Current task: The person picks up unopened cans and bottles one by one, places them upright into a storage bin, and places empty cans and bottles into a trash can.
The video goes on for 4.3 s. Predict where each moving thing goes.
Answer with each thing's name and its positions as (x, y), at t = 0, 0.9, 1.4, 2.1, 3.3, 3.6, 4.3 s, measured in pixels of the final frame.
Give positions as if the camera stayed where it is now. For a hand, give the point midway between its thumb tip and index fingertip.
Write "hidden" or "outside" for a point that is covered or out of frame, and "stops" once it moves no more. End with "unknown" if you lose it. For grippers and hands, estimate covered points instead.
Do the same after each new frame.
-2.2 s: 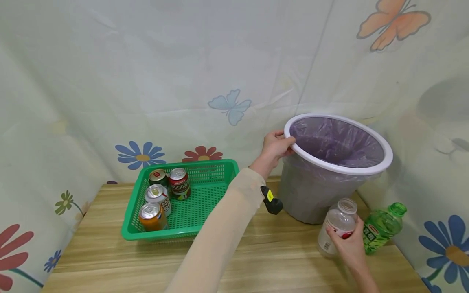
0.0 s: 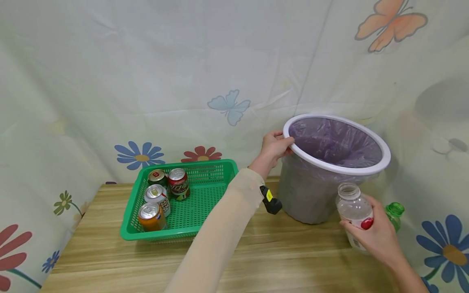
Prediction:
clear plastic bottle with red and white label: (356, 216) (368, 205) (374, 197) (385, 181) (392, 146) (390, 136) (375, 116)
right hand: (351, 207) (362, 196) (367, 190) (377, 174) (383, 142) (382, 135) (369, 113)

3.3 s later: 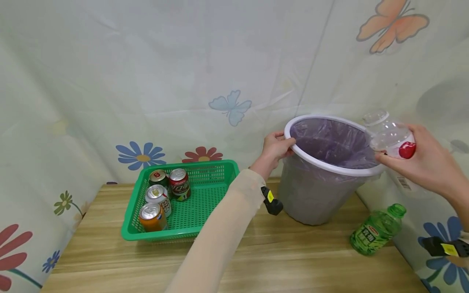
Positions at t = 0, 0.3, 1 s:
clear plastic bottle with red and white label: (394, 146) (391, 137) (377, 117)
right hand: (385, 143) (384, 136) (371, 114)

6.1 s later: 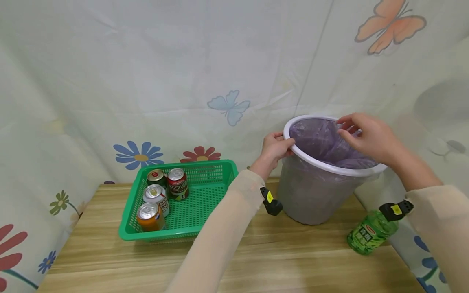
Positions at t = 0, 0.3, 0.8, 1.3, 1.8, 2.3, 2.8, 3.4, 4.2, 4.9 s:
right hand: (338, 129) (343, 140) (370, 162) (392, 181) (400, 195) (412, 206) (410, 213) (406, 219) (392, 224) (384, 220)

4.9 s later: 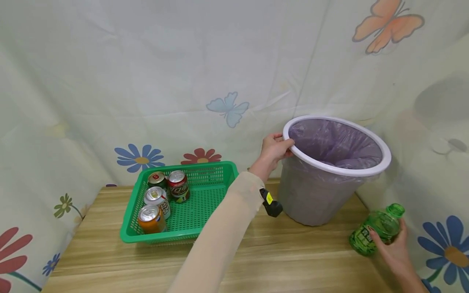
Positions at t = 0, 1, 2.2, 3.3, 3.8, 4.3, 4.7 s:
green plastic bottle: (377, 230) (377, 228) (381, 226) (406, 207) (419, 199) (428, 186) (423, 169)
right hand: (386, 220) (384, 220) (380, 213) (397, 194) (413, 184) (421, 168) (412, 153)

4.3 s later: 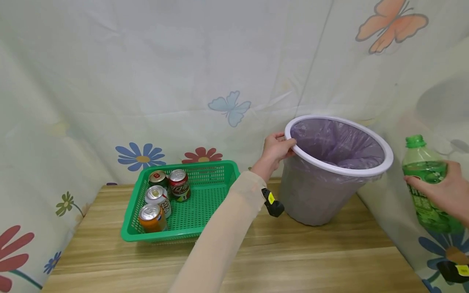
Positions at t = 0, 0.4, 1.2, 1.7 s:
green plastic bottle: (430, 186) (426, 170) (423, 140) (412, 122)
right hand: (423, 169) (414, 154) (400, 131) (389, 109)

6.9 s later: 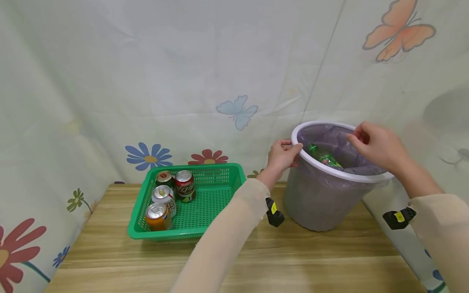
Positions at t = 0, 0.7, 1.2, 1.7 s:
left hand: (298, 144) (294, 154) (301, 184) (284, 205)
right hand: (352, 140) (362, 166) (368, 189) (350, 201)

